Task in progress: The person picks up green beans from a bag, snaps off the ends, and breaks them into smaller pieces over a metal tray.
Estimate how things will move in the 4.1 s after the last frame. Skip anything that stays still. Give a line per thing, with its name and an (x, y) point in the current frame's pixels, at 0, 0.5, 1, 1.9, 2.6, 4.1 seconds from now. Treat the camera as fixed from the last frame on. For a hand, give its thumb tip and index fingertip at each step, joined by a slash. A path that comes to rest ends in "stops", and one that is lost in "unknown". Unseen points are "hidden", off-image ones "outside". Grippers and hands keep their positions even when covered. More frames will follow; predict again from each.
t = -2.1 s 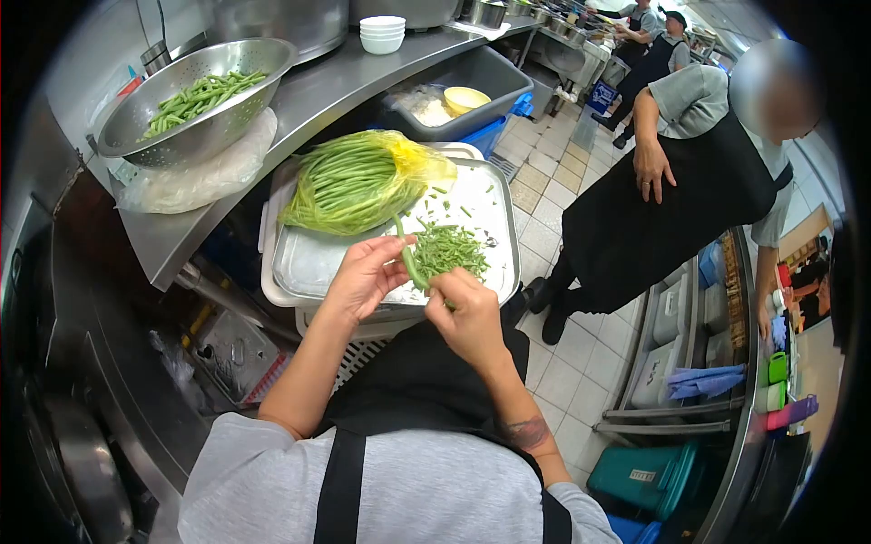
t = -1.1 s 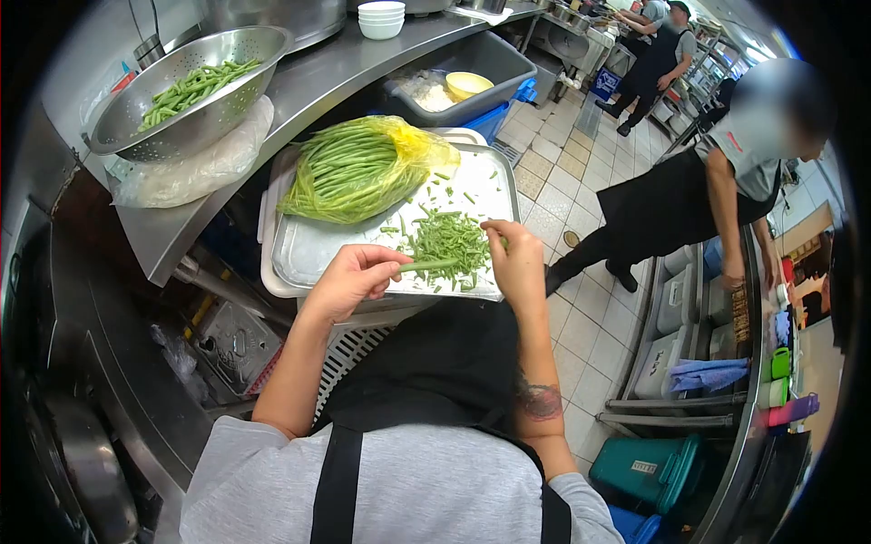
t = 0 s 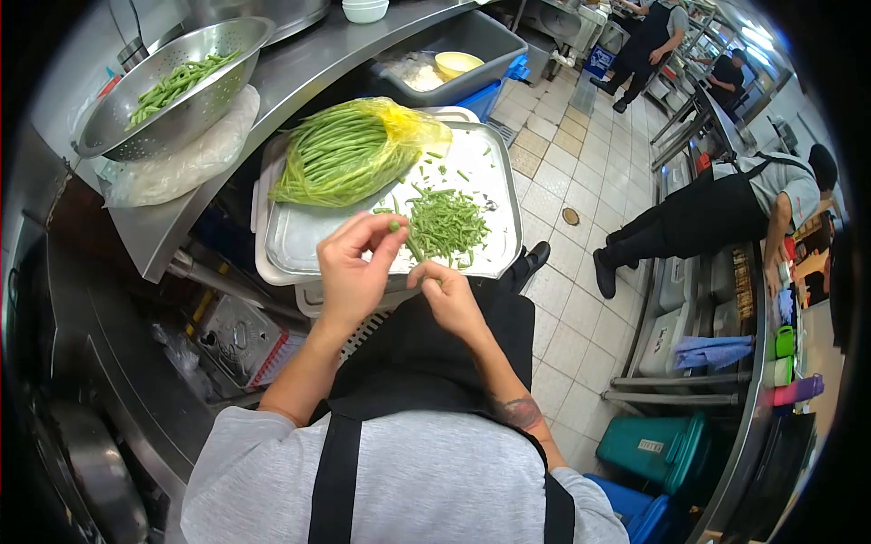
green bean: (407, 245) (426, 271) (429, 263) (437, 313) (446, 307) (537, 266)
green bean: hidden hidden hidden hidden (412, 172) (323, 208)
left hand: (401, 232)/(401, 219) (421, 254)/(422, 250) (426, 270)/(430, 257) (351, 155)/(352, 148) (386, 170)/(394, 158) (310, 207)/(317, 200)
right hand: (425, 280)/(410, 275) (424, 278)/(407, 269) (428, 269)/(408, 258) (435, 280)/(434, 296) (443, 271)/(426, 272) (530, 246)/(522, 253)

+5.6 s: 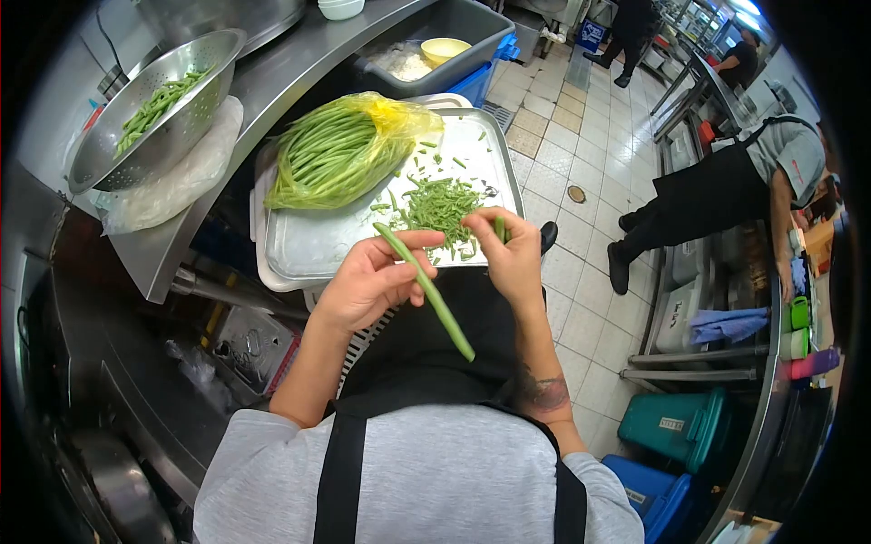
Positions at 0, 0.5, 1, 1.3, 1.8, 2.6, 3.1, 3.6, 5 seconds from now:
green bean: (499, 230) (515, 220) (555, 192) hidden hidden (444, 303) (441, 305) hidden (195, 19)
green bean: (427, 286) (424, 255) (389, 272) (394, 255) (408, 260) (425, 275) (430, 269) (432, 259) hidden
left hand: (410, 269)/(438, 243) (406, 244)/(405, 215) (388, 237)/(386, 235) (371, 215)/(370, 223) (395, 221)/(383, 228) (428, 245)/(415, 249) (438, 254)/(426, 256) (443, 264)/(433, 262) (312, 174)/(314, 169)
right hand: (473, 221)/(471, 224) (481, 208)/(480, 210) (530, 173)/(521, 179) (468, 196)/(473, 194) (419, 276)/(399, 281) (433, 273)/(411, 276) (432, 282)/(414, 265) (432, 274)/(420, 273) outside

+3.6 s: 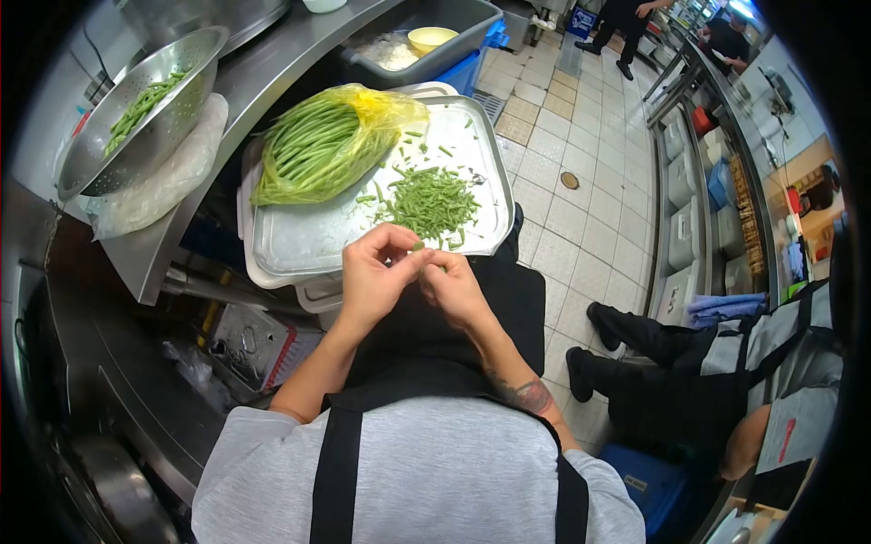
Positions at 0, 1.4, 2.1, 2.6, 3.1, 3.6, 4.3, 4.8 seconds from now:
green bean: hidden hidden (368, 152) (413, 230) (417, 233) (421, 249) (382, 197) (395, 202)
left hand: (427, 254)/(417, 252) (297, 169)/(299, 163) (347, 182)/(349, 172) (411, 249)/(414, 234) (415, 251)/(411, 236) (389, 212)/(402, 219) (318, 172)/(335, 171) (420, 212)/(412, 231)
right hand: (418, 263)/(405, 264) outside (399, 131)/(382, 114) (442, 221)/(440, 211) (439, 229)/(440, 218) (445, 228)/(445, 221) (433, 236)/(435, 228) (434, 264)/(442, 270)

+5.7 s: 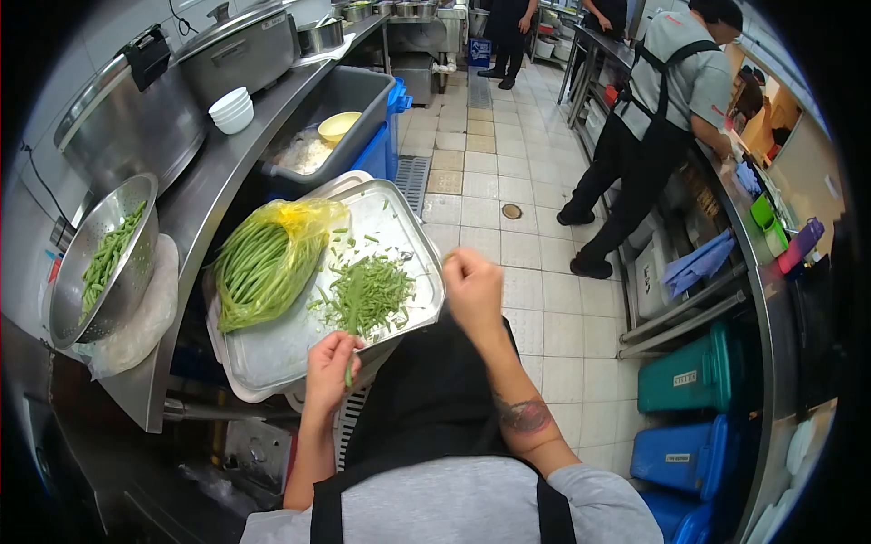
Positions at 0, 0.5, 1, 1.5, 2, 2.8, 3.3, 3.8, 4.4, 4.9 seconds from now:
green bean: (350, 370) (319, 346) (369, 280) (375, 297) (373, 306) (381, 319) (401, 349) (404, 360) (398, 353) hidden
green bean: hidden hidden hidden hidden hidden hidden hidden hidden (282, 301) (346, 320)
left hand: (350, 339)/(361, 349) (323, 357)/(335, 365) (385, 302)/(394, 298) (366, 280)/(372, 274) (366, 295)/(367, 289) (392, 324)/(387, 319) (399, 337)/(394, 326) (257, 278)/(259, 274) (266, 280)/(266, 268) (334, 325)/(337, 316)
right hand: (453, 258)/(450, 265) (397, 286)/(399, 262) (396, 313)/(381, 298) (404, 329)/(387, 328) (396, 345)/(385, 348) (389, 327)/(373, 321) (403, 308)/(374, 317) (393, 333)/(389, 344) (382, 327)/(377, 334) (391, 323)/(389, 337)

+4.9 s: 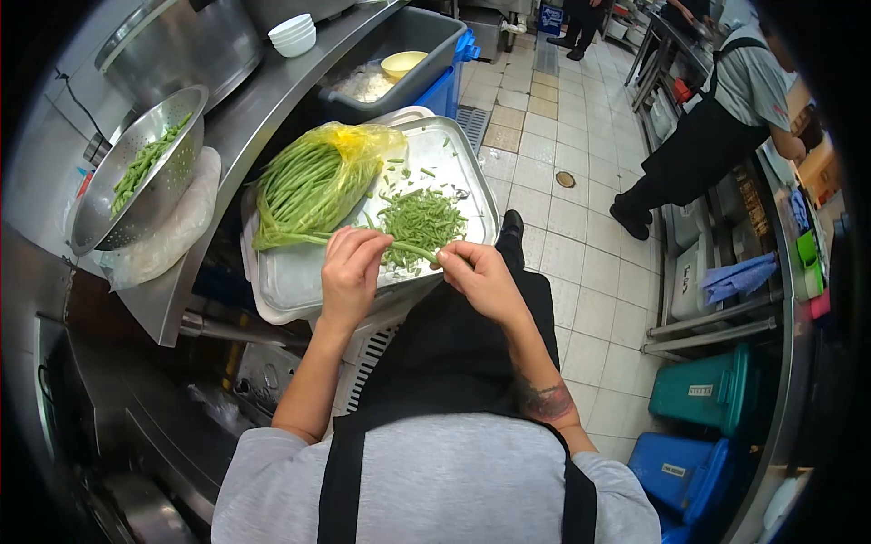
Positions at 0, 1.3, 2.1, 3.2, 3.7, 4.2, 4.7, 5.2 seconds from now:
green bean: (395, 245) (351, 232) (387, 297) (397, 264) (415, 286) (408, 265) (425, 310) (416, 315)
long green bean: (302, 238) (302, 238) (302, 238) (302, 238) (302, 238) (302, 238) (302, 238) (331, 245)
left hand: (381, 248)/(386, 239) (340, 232)/(347, 227) (400, 269)/(403, 267) (385, 237)/(395, 239) (408, 257)/(418, 264) (410, 258)/(414, 259) (399, 269)/(385, 264) (334, 233)/(337, 239)
right hand: (441, 255)/(436, 270) (414, 249)/(409, 252) (493, 202)/(485, 210) (417, 294)/(395, 287) (419, 272)/(402, 285) (416, 300)/(398, 289) (424, 284)/(408, 289) (397, 320)/(393, 324)

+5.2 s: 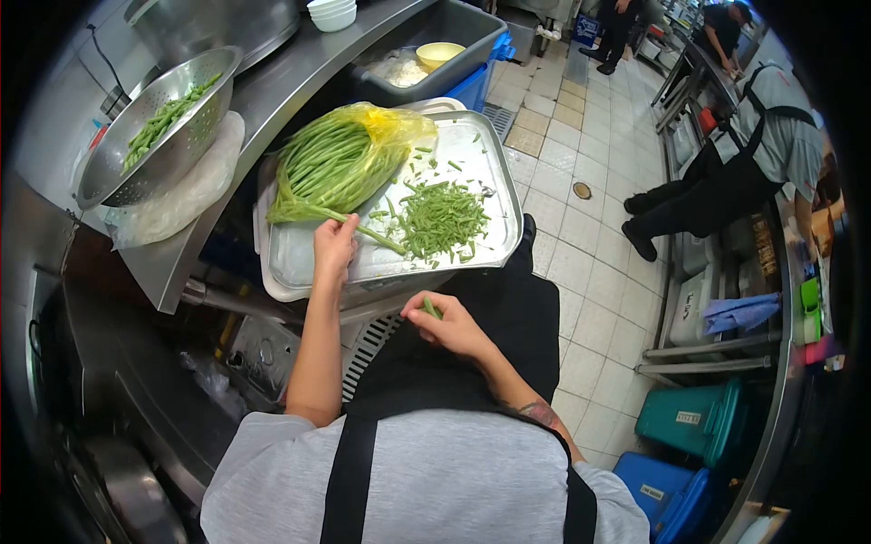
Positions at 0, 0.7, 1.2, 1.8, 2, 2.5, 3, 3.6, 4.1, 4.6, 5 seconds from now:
green bean: (431, 309) hidden hidden (438, 309) (441, 313) (503, 264) (596, 225) hidden hidden (482, 248) (504, 241)
long green bean: (357, 227) (362, 246) (388, 254) (395, 237) (404, 244) (422, 252) (359, 234) (399, 265) (412, 279) (446, 284) (322, 229)
left hand: (355, 214)/(356, 222) (363, 245)/(371, 239) (384, 225)/(392, 217) (394, 221)/(404, 206) (401, 226)/(415, 215) (427, 243)/(446, 237) (344, 257)/(353, 259) (386, 279)/(396, 294) (387, 281)/(396, 287) (458, 293)/(465, 291) (310, 222)/(326, 218)
right hand: (411, 312)/(406, 315) (439, 258)/(424, 253) (428, 296)/(425, 289) (418, 306)/(414, 299) (423, 307)/(422, 301) (485, 257)/(478, 257) (572, 205)/(565, 207) (448, 239)/(431, 223) (449, 266)/(446, 257) (452, 236)/(457, 240) (481, 224)/(481, 220)

